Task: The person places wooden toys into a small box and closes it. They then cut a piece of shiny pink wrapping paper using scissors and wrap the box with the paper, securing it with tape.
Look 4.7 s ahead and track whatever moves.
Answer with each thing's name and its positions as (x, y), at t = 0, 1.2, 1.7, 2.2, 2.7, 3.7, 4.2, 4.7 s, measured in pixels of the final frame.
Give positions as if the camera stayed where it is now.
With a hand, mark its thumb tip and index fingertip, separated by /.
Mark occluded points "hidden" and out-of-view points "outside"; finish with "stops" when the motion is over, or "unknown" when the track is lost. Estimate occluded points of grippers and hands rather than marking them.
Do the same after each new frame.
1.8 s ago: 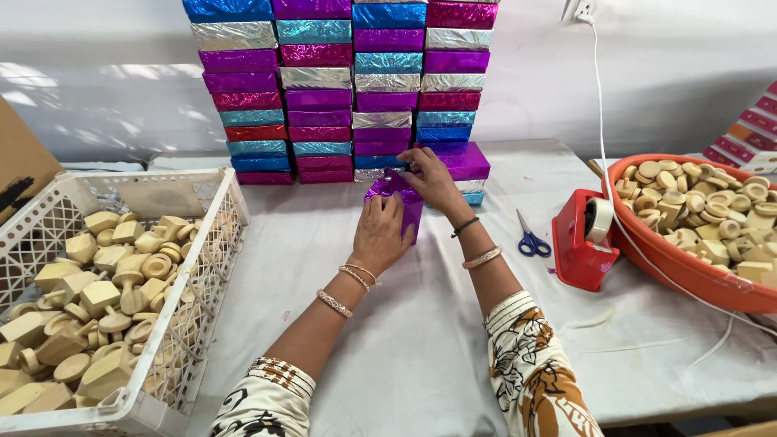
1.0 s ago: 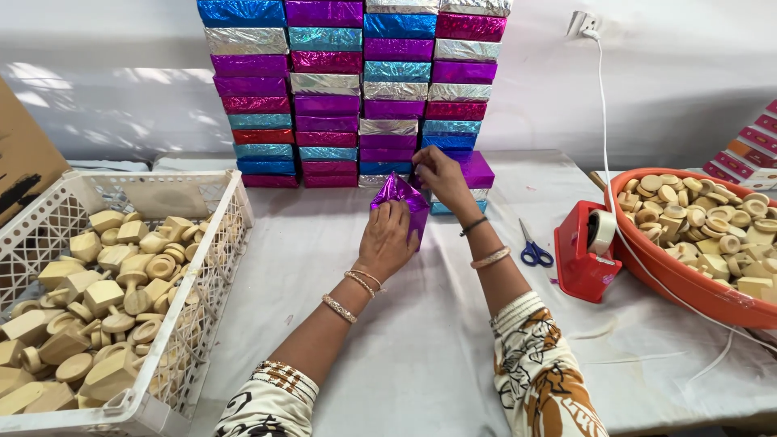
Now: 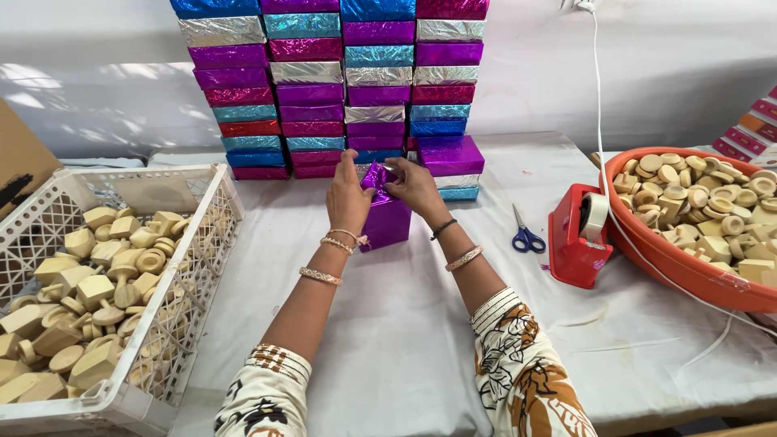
left hand: (371, 188)/(356, 154) (369, 177)/(365, 165) (361, 173)/(360, 164) (369, 177)/(364, 171) (366, 177)/(368, 171) (376, 185)/(371, 182) stops
right hand: (387, 185)/(387, 158) (384, 174)/(383, 163) (386, 174)/(384, 161) (384, 175)/(381, 165) (388, 176)/(384, 169) (391, 184)/(390, 178) (390, 188)/(382, 176) (390, 189)/(387, 181)

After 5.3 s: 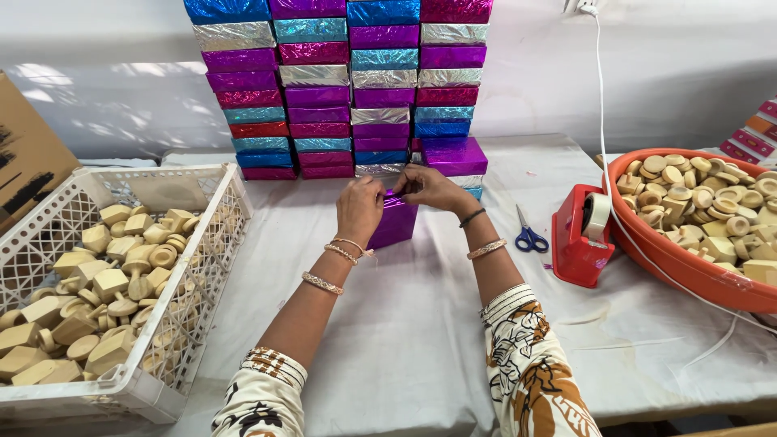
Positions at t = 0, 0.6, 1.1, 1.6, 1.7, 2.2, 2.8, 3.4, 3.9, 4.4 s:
left hand: (380, 196)/(380, 193) (377, 210)/(381, 207) (386, 217)/(389, 189) (381, 210)/(386, 193) stops
right hand: (402, 202)/(396, 193) (406, 201)/(407, 194) (408, 202)/(406, 192) (405, 203)/(404, 192) (404, 203)/(403, 191) (458, 156)/(457, 149) (634, 223)/(649, 229) (626, 229)/(627, 237) (632, 239)/(635, 240) (630, 248)/(628, 252)

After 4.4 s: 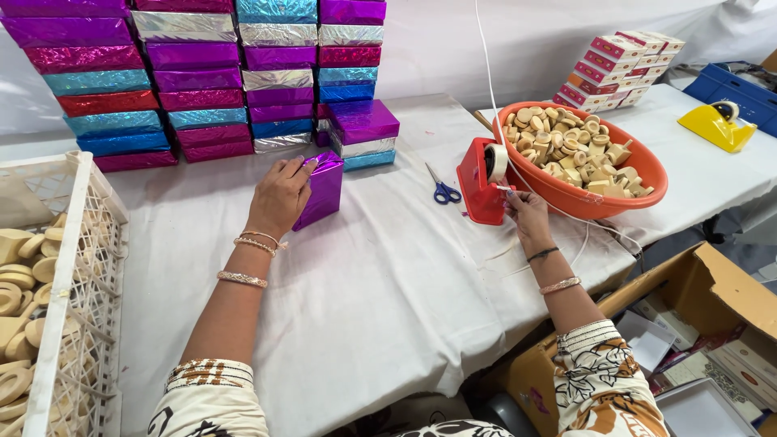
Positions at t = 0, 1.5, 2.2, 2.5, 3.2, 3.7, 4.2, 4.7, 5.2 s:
piece of clear tape: (503, 188) (505, 187) (504, 187) (503, 186) (393, 156) (323, 159) (320, 160) (321, 162) hidden
right hand: (511, 190)/(509, 194) (508, 191)/(508, 195) (506, 189)/(506, 195) (504, 189)/(506, 195) (390, 156)/(392, 159) (325, 152)/(335, 158) (326, 158)/(338, 156) (325, 160)/(336, 154) (324, 164)/(344, 154)

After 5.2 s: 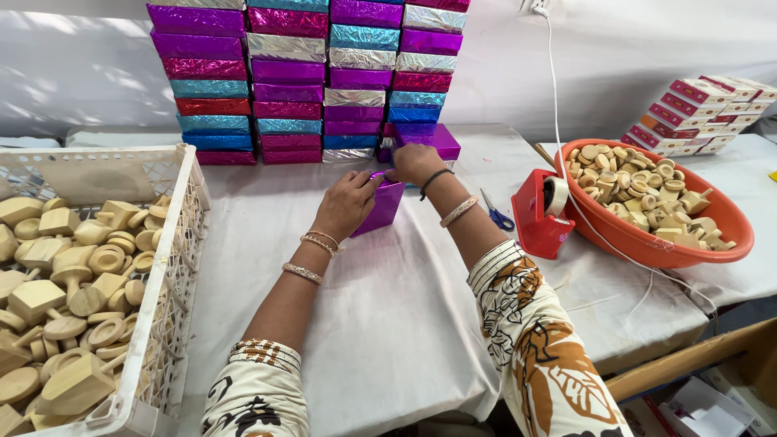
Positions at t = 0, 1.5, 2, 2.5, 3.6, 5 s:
piece of clear tape: hidden hidden hidden hidden (557, 215) (392, 163)
left hand: (374, 194)/(380, 176) (368, 194)/(367, 174) (362, 198)/(366, 181) (364, 186)/(365, 170) (364, 184)/(365, 170) (366, 190)/(359, 174)
right hand: (385, 178)/(405, 170) (388, 175)/(386, 168) (404, 170)/(399, 157) (569, 198)/(576, 206) (566, 214)/(575, 215) (396, 167)/(398, 164)

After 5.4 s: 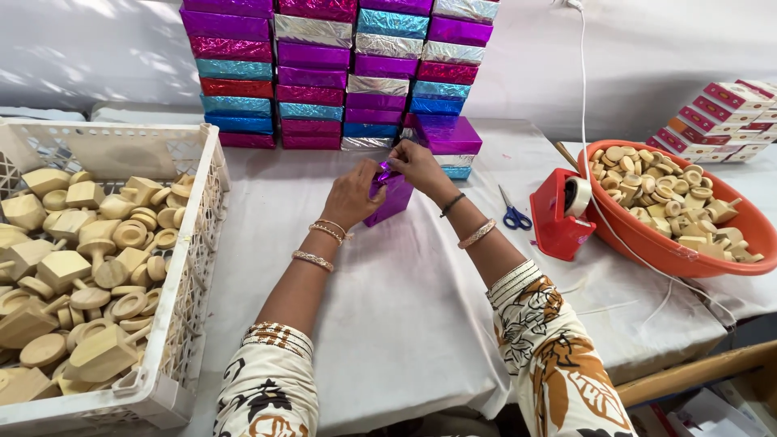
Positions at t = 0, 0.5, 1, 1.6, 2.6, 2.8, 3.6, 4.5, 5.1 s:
purple foil-wrapped box: (388, 193) (388, 193) (391, 189) (393, 189) (383, 195) (386, 195) (319, 173) (369, 161) (376, 164)
left hand: (384, 187)/(376, 170) (386, 187)/(377, 166) (384, 186)/(388, 167) (386, 191)/(383, 160) (353, 179)/(347, 168) (356, 180)/(346, 166) (292, 167)/(273, 161) (345, 151)/(325, 147) (356, 155)/(334, 150)
right hand: (390, 161)/(394, 158) (386, 165)/(393, 157) (396, 164)/(404, 148) (423, 150)/(426, 151) (419, 174)/(397, 175) (428, 172)/(407, 176) (449, 174)/(428, 187) (419, 182)/(415, 190) (405, 199)/(406, 202)

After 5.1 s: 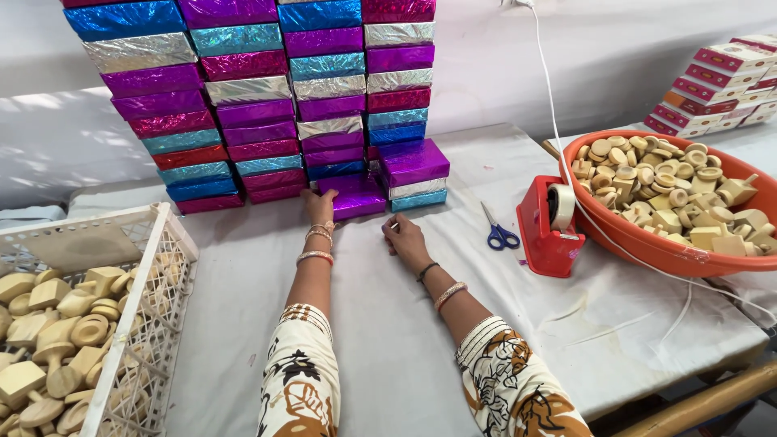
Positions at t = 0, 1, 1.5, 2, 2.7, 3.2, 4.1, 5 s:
small open white box: hidden hidden hidden hidden outside outside outside (375, 255)
left hand: (335, 190)/(314, 189) (339, 197)/(327, 189) (339, 194)/(323, 187) (337, 191)/(324, 188) (443, 329)/(440, 284) (452, 363)/(467, 346) (442, 344)/(456, 325) (345, 232)/(347, 226)
right hand: (384, 227)/(387, 229) (380, 234)/(382, 218) (376, 242)/(379, 211) (377, 242)/(381, 217) (407, 261)/(403, 239) (756, 367)/(772, 403) outside/(773, 403) (382, 216)/(382, 208)

